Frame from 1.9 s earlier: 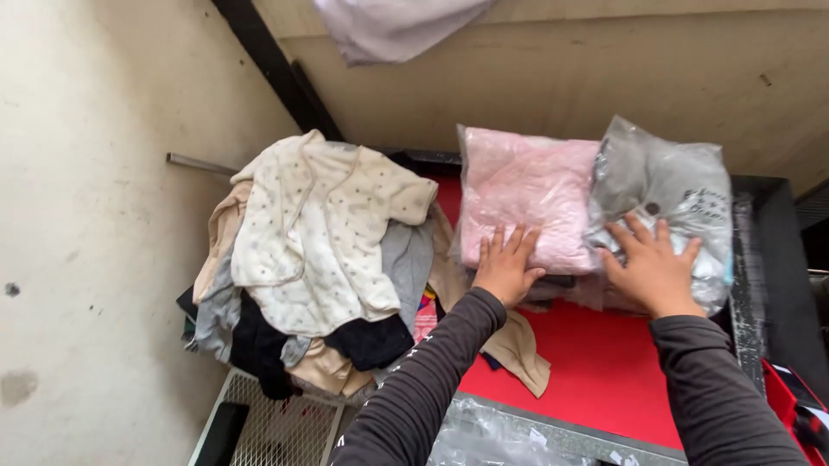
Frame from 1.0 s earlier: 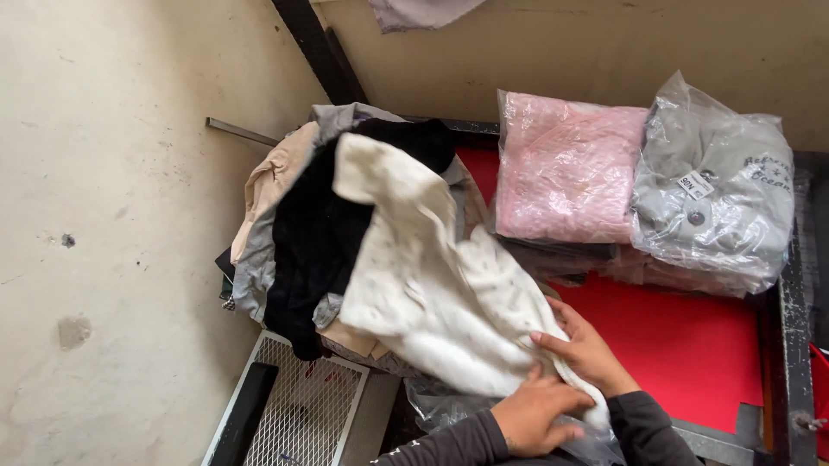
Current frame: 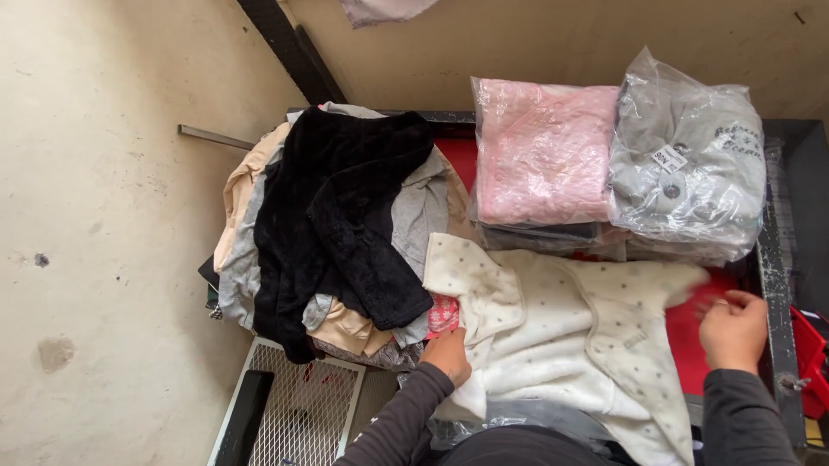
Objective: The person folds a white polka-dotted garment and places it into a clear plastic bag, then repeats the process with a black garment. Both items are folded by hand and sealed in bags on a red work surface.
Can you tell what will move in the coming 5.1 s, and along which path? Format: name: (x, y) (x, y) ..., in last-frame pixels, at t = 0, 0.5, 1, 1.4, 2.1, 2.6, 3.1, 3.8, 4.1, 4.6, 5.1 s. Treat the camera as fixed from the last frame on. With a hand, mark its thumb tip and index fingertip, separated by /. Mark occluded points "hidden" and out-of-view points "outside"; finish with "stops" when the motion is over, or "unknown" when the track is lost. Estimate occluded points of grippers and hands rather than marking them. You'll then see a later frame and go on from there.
white polka-dotted garment: (570, 339) (559, 334) (559, 330) (554, 325) (552, 320) (553, 320) (557, 315) (546, 328) (552, 322) (549, 323) (546, 319)
left hand: (458, 361)/(462, 337) (495, 332)/(505, 329) (514, 324)/(511, 328) (544, 329)/(543, 313) (554, 343)/(545, 306) (554, 342)/(545, 304) (545, 335)/(546, 306) (547, 403)/(567, 396) (546, 362)/(545, 325) (551, 368)/(539, 319) (550, 372)/(539, 319)
right hand: (725, 303)/(730, 295) (590, 359)/(593, 341) (606, 341)/(609, 331) (560, 324)/(568, 309) (553, 327)/(562, 321) (551, 330)/(557, 326) (545, 336)/(540, 333) (586, 342)/(583, 343) (555, 351)/(563, 331) (549, 355)/(545, 347) (545, 356)/(552, 351)

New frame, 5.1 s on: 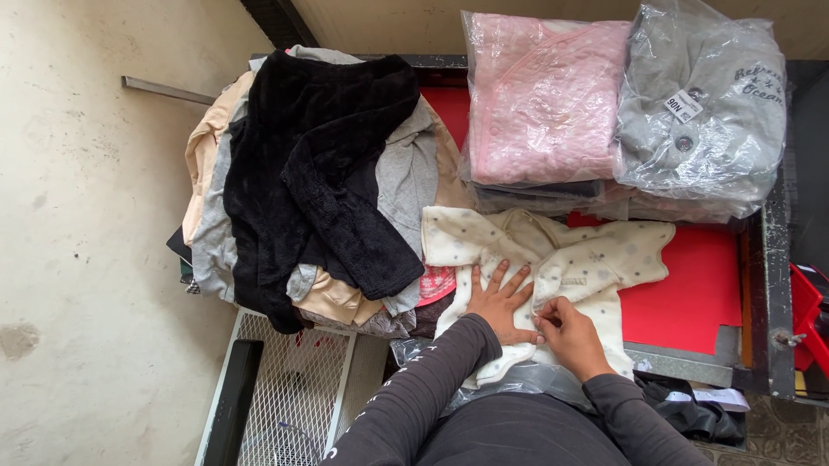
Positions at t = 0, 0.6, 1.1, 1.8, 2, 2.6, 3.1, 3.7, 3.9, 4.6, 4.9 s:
left hand: (544, 338)/(533, 284) (529, 325)/(535, 283) (505, 309)/(503, 299) (541, 336)/(539, 296) (548, 346)/(540, 307) (555, 351)/(548, 299) (553, 345)/(549, 300) (543, 338)/(548, 305) (550, 345)/(545, 301) (548, 353)/(542, 304) (547, 354)/(538, 306)
right hand: (537, 322)/(544, 316) (518, 330)/(520, 327) (558, 343)/(564, 330) (568, 321)/(575, 307) (566, 324)/(571, 310) (576, 320)/(576, 316) (546, 330)/(550, 319) (550, 327)/(551, 317) (551, 324)/(550, 314) (548, 327)/(547, 322) (545, 342)/(546, 340)

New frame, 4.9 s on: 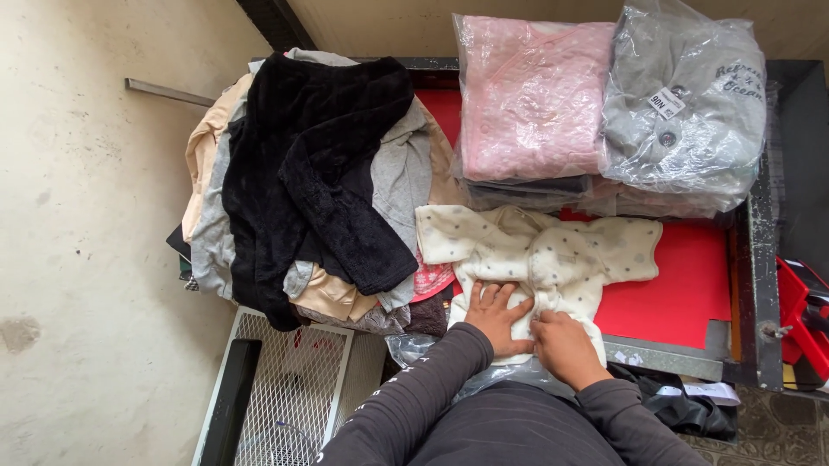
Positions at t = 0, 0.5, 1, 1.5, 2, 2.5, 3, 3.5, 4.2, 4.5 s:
white polka-dotted garment: (536, 277) (534, 282) (532, 284) (529, 301) (531, 308) (517, 309) (502, 299) (600, 256) (553, 308) (551, 320)
left hand: (537, 350)/(529, 304) (532, 360)/(532, 305) (526, 368)/(511, 361) (496, 240)/(499, 214) (470, 258)/(470, 250) (528, 295)/(545, 288) (477, 278)/(453, 277) (474, 232)/(487, 208) (479, 225)/(475, 215) (498, 282)/(489, 265)
right hand: (537, 339)/(537, 338) (540, 340)/(532, 328) (563, 358)/(566, 359) (576, 278)/(580, 255) (594, 274)/(601, 266) (549, 323)/(553, 307) (530, 358)/(544, 314) (693, 311)/(684, 287) (601, 258)/(598, 248) (601, 276)/(600, 258)

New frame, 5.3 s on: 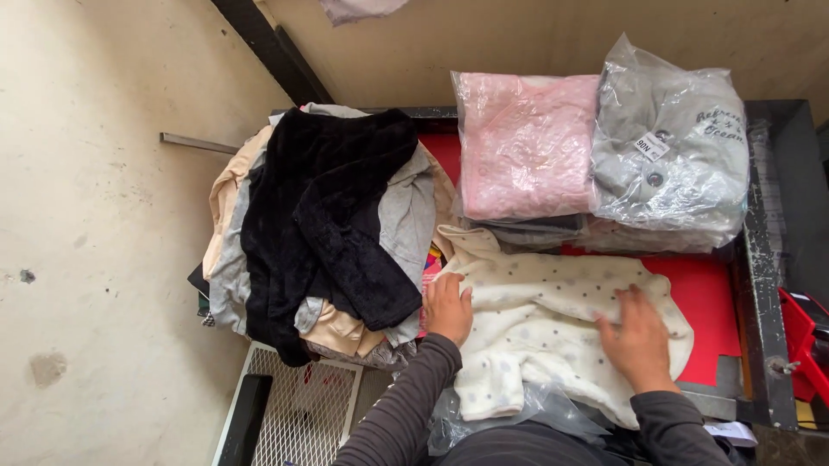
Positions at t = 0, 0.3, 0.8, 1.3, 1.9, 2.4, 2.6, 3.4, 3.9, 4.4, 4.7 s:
left hand: (468, 290)/(463, 281) (473, 327)/(466, 282) (495, 362)/(491, 361) (487, 406)/(478, 398) (464, 381)/(468, 375) (452, 401)/(473, 374) (467, 371)/(478, 370) (462, 317)/(466, 313) (473, 329)/(453, 301) (489, 352)/(496, 329) (469, 290)/(466, 263)
right hand: (599, 315)/(618, 293) (587, 326)/(624, 293) (595, 356)/(595, 354) (656, 343)/(676, 329) (641, 414)/(649, 412) (645, 430)/(639, 422) (660, 410)/(642, 404) (656, 348)/(647, 342) (623, 352)/(635, 334) (511, 358)/(508, 334) (576, 288)/(573, 270)

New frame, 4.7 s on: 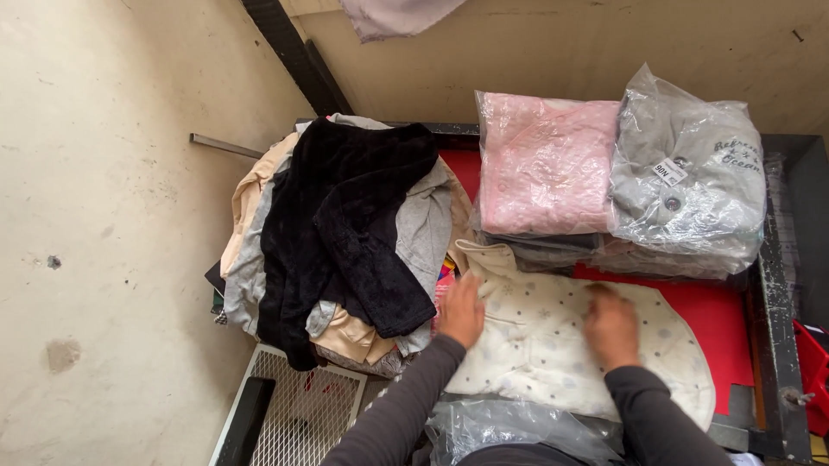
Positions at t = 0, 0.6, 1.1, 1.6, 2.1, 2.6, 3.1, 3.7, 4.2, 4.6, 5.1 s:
white polka-dotted garment: (573, 342) (565, 350) (575, 359) (563, 356) (552, 340) (544, 341) (545, 338) (553, 339) (551, 341) (553, 336) (556, 316)
left hand: (482, 303)/(481, 276) (495, 305)/(493, 300) (478, 324)/(471, 322) (481, 364)/(486, 337) (501, 336)/(511, 336) (516, 314)/(509, 299) (504, 315)/(499, 295) (524, 309)/(511, 310) (496, 325)/(495, 319) (514, 321)/(507, 321) (513, 334)/(524, 312)
right hand: (589, 308)/(587, 290) (652, 344)/(652, 335) (599, 362)/(600, 344) (634, 355)/(665, 362) (569, 326)/(588, 312) (595, 377)/(586, 366) (541, 386)/(537, 356) (588, 337)/(614, 338) (598, 333)/(620, 332) (590, 330)/(595, 344) (523, 379)/(526, 313)

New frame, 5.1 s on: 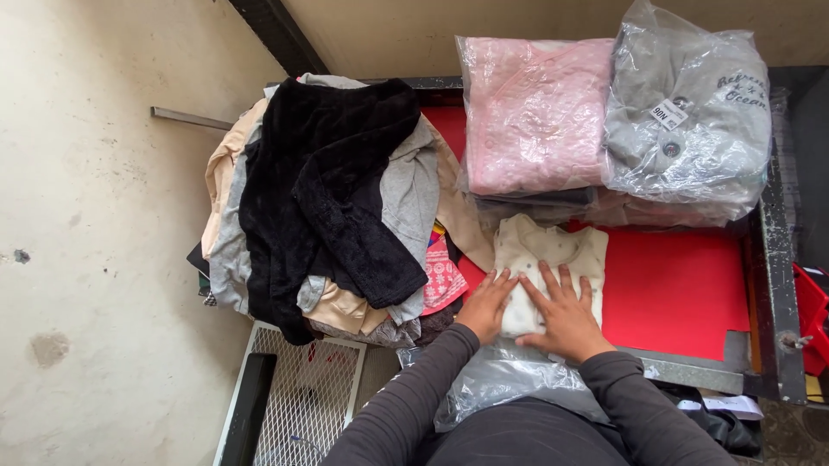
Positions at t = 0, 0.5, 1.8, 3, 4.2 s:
white polka-dotted garment: (549, 280) (665, 292) (670, 302) stops
clear plastic bag: (516, 383) (516, 374) (532, 312) (492, 301) (533, 304)
left hand: (506, 300)/(517, 277) (486, 346)/(486, 322) (479, 320)/(478, 317) (425, 291)/(410, 256) (469, 295)/(462, 261)
right hand: (517, 344)/(519, 278) (647, 345)/(648, 290) (544, 376)/(523, 358) (576, 359)/(569, 350) (540, 396)/(556, 375)

